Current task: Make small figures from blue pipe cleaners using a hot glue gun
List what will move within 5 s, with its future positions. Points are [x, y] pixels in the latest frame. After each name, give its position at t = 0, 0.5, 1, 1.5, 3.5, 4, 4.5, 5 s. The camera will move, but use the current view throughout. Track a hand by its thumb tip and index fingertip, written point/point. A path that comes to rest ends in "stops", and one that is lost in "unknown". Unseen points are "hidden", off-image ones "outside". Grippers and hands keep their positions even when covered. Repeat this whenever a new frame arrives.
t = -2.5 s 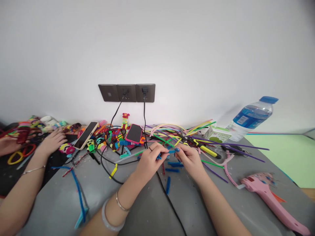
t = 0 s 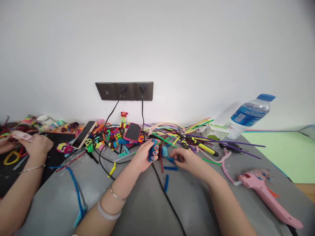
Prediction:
short blue pipe cleaner piece: [152, 150] [150, 153] [151, 153] [152, 153] [154, 154] [154, 154] [157, 147] [161, 148]
left hand: [157, 141]/[159, 142] [157, 140]/[153, 143] [154, 141]/[155, 143] [154, 142]/[157, 144] [156, 148]/[155, 141] [156, 150]/[155, 141] [160, 152]/[159, 140] [168, 150]/[165, 144]
right hand: [178, 162]/[171, 160] [178, 161]/[169, 158] [170, 166]/[166, 163] [174, 150]/[167, 147] unknown

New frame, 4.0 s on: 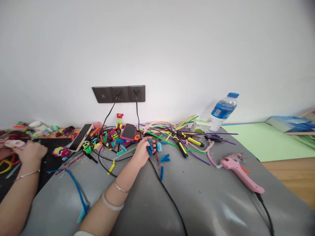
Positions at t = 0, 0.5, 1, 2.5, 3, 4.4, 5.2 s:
short blue pipe cleaner piece: [150, 149] [153, 143] [155, 143] [166, 145] stops
short blue pipe cleaner piece: hidden [152, 152] [154, 154] [154, 162] stops
left hand: [151, 146]/[151, 138] [155, 147]/[154, 137] [162, 143]/[159, 140] [161, 147]/[164, 146] [164, 148]/[162, 145] [164, 146]/[161, 146] [163, 144]/[160, 143]

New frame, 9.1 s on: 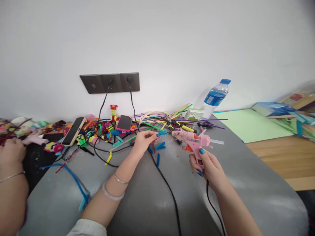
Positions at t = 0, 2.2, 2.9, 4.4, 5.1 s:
pink hot glue gun: [195, 143] hidden [220, 151] stops

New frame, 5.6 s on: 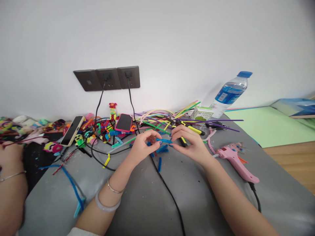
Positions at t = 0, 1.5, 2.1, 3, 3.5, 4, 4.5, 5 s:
short blue pipe cleaner piece: [166, 141] [166, 141] [165, 140] [163, 139] [165, 139] [165, 139] [168, 135] [169, 134]
left hand: [160, 143]/[161, 140] [161, 143]/[161, 135] [160, 144]/[162, 136] [156, 141]/[161, 137] [155, 140]/[160, 136] [155, 139]/[160, 136] [148, 137]/[154, 129] [153, 142]/[155, 135]
right hand: [171, 143]/[172, 143] [173, 141]/[174, 143] [172, 142]/[173, 143] [171, 142]/[171, 143] [173, 141]/[173, 141] [173, 141]/[173, 141] [177, 138]/[177, 138] [177, 137]/[177, 137]

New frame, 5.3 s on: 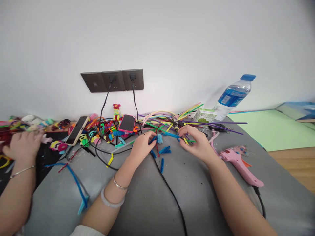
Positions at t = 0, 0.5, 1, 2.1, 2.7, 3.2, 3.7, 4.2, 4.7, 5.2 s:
short blue pipe cleaner piece: [153, 140] [151, 137] [152, 136] [155, 135] [159, 140] [160, 137] [161, 134] [159, 132] stops
left hand: [154, 141]/[156, 137] [152, 139]/[155, 134] [151, 139]/[156, 132] [155, 137]/[157, 133] [159, 141]/[161, 139] [160, 140]/[162, 138] [160, 135]/[162, 134] [157, 133]/[159, 130] [158, 134]/[156, 130] [158, 133]/[156, 132]

